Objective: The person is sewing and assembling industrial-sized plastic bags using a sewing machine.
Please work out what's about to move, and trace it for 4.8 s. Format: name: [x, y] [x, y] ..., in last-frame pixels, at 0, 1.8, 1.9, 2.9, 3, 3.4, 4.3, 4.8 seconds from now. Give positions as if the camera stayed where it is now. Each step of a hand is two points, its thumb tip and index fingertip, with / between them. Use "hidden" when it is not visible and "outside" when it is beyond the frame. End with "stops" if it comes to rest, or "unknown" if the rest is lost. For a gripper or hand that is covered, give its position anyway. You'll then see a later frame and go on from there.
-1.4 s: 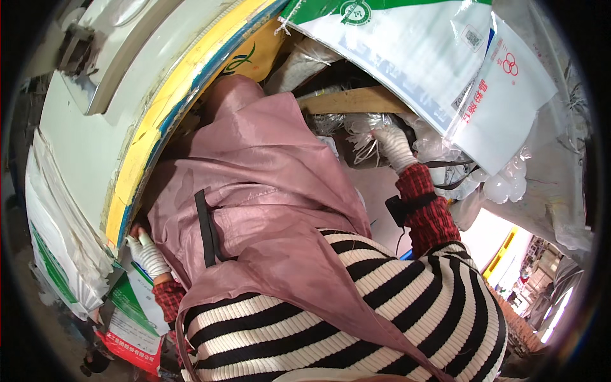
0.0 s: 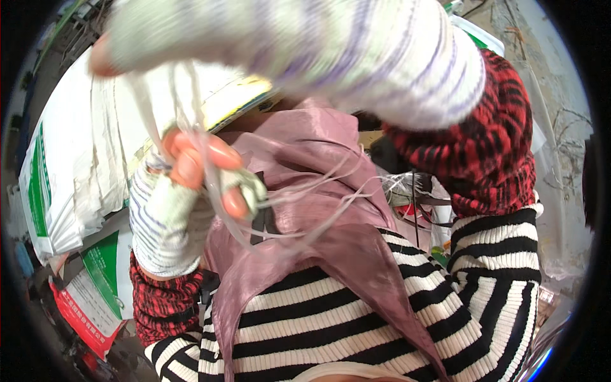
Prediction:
white plastic tie string: [205, 158] [152, 356] [180, 364] [196, 273] [194, 274] [175, 273] [93, 277] [118, 270]
left hand: [179, 159]/[225, 157] outside outside [192, 321]/[187, 322] [193, 317]/[182, 318] [198, 274]/[180, 264] [97, 256]/[101, 256] [115, 210]/[113, 212]
right hand: [220, 28]/[243, 25] [112, 319]/[108, 311] [144, 340]/[140, 334] [177, 185]/[171, 171] [179, 192]/[171, 177] [180, 272]/[184, 262] [175, 139]/[169, 135] [173, 136]/[167, 134]

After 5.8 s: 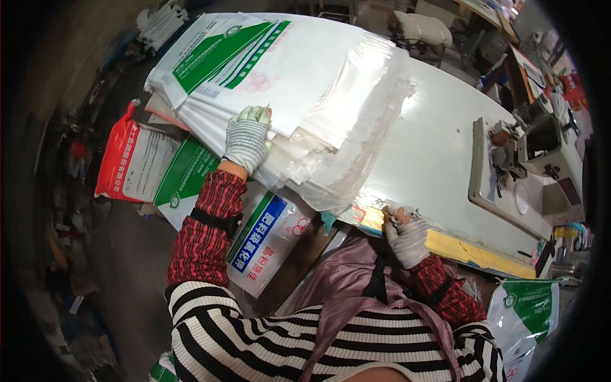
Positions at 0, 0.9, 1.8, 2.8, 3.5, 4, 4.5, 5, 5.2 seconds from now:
white and green printed plastic bag with clear liner: [258, 62] [374, 72] [405, 121] [390, 104] [427, 99] [444, 156] [465, 213] [480, 217] [492, 234]
left hand: [266, 135]/[266, 109] [400, 158]/[403, 152] [426, 188]/[421, 175] [401, 156]/[399, 157] [397, 140]/[395, 140] [363, 137]/[360, 148] [366, 248]/[359, 241] [343, 248]/[342, 238] [330, 286]/[339, 266]
right hand: [388, 222]/[389, 213] [423, 216]/[423, 211] [446, 221]/[441, 223] [422, 158]/[421, 160] [426, 158]/[426, 163] [440, 217]/[444, 206] [452, 186]/[448, 182] [437, 221]/[436, 218] [468, 190]/[468, 186]

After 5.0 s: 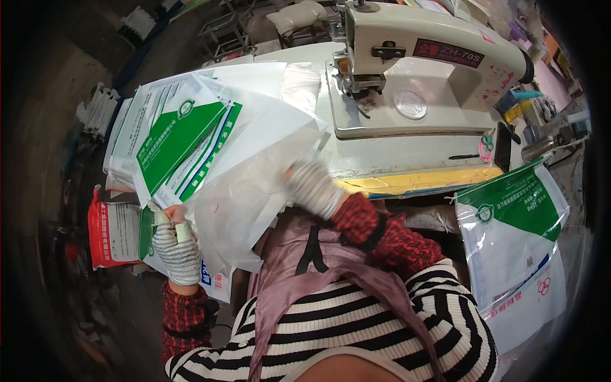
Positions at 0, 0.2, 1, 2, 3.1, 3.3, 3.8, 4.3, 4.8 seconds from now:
white and green printed plastic bag with clear liner: [220, 158] [217, 164] [208, 186] [193, 197] [280, 142] [307, 158] [320, 149] [271, 115] [270, 111]
left hand: [179, 219]/[182, 213] [182, 245]/[182, 230] [310, 210]/[307, 203] [150, 244]/[154, 234] [268, 32]/[268, 36] [304, 77]/[297, 83] [336, 85]/[325, 86] [280, 206]/[276, 197] [305, 208]/[306, 197]
right hand: [292, 175]/[294, 173] [305, 134]/[307, 130] [290, 168]/[284, 164] [327, 191]/[308, 185] [323, 214]/[313, 197] [361, 230]/[363, 207] [370, 214]/[372, 180] [331, 119]/[334, 112] [349, 130]/[351, 106]

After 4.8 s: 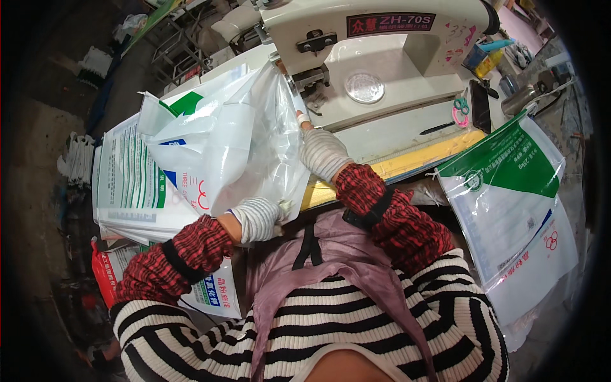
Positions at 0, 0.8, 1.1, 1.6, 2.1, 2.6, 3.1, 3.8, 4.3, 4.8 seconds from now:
white and green printed plastic bag with clear liner: [224, 148] [222, 98] [230, 133] [230, 140] [218, 145] [215, 140] [218, 140] [219, 144] [222, 139] [190, 101]
left hand: [281, 230]/[280, 219] [274, 186]/[270, 180] [323, 222]/[318, 219] [318, 240]/[323, 230] [327, 226]/[331, 219] [328, 208]/[324, 208] [281, 166]/[276, 148] [291, 154]/[292, 149] [328, 217]/[321, 206] [271, 120]/[269, 117]
right hand: [307, 143]/[305, 115] [300, 124]/[309, 112] [309, 163]/[311, 131] [313, 162]/[315, 129] [312, 164]/[312, 136] [308, 140]/[301, 113] [301, 190]/[298, 184] [316, 164]/[308, 155] [302, 160]/[310, 156] [306, 149]/[307, 167]

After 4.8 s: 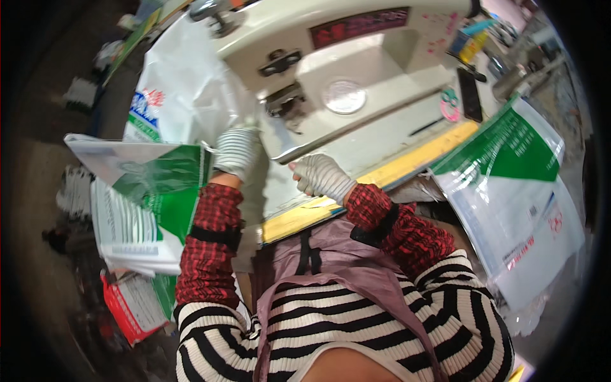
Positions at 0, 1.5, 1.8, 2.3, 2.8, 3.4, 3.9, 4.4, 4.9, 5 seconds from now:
white and green printed plastic bag with clear liner: [177, 129] [121, 221] [126, 247] [150, 227] [158, 233] [164, 231] [165, 231] [165, 229] [160, 225] [159, 222]
black pen: [427, 126] [331, 189] [223, 267] [193, 278] [216, 259] [232, 256] [234, 256] [212, 257] [381, 145] [380, 150]
left hand: [255, 138]/[254, 135] [145, 270]/[149, 259] [154, 279]/[160, 267] [181, 249]/[196, 251] [220, 256]/[226, 262] [234, 250]/[236, 252] [234, 251]/[237, 251] [236, 249]/[237, 251] [230, 253]/[232, 255] [230, 253]/[232, 254]
right hand: [292, 163]/[295, 181] [335, 189]/[344, 190] [234, 250]/[241, 243] [206, 263]/[207, 259] [225, 241]/[227, 243] [246, 248]/[244, 246] [248, 247]/[247, 246] [235, 240]/[238, 242] [385, 133]/[382, 129] [403, 118]/[400, 113]

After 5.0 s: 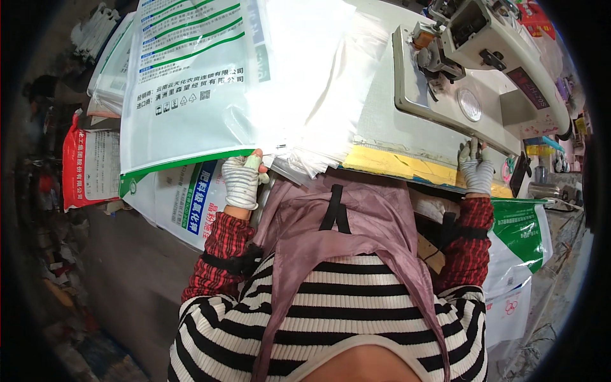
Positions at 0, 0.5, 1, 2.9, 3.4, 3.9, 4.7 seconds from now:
white and green printed plastic bag with clear liner: [196, 62] [199, 62] [203, 71] [230, 50] [229, 64] [238, 78] [215, 116]
black pen: [473, 155] [496, 172] stops
left hand: [259, 150]/[259, 153] [223, 209]/[225, 211] [167, 244]/[166, 244] [127, 120]/[108, 116] [182, 127]/[177, 127] [220, 183]/[236, 171] [201, 220]/[215, 217]
right hand: [480, 146]/[479, 141] [416, 115]/[407, 109] outside [336, 143]/[359, 114] [304, 185]/[301, 177] [261, 220]/[250, 205] [353, 72]/[360, 64]

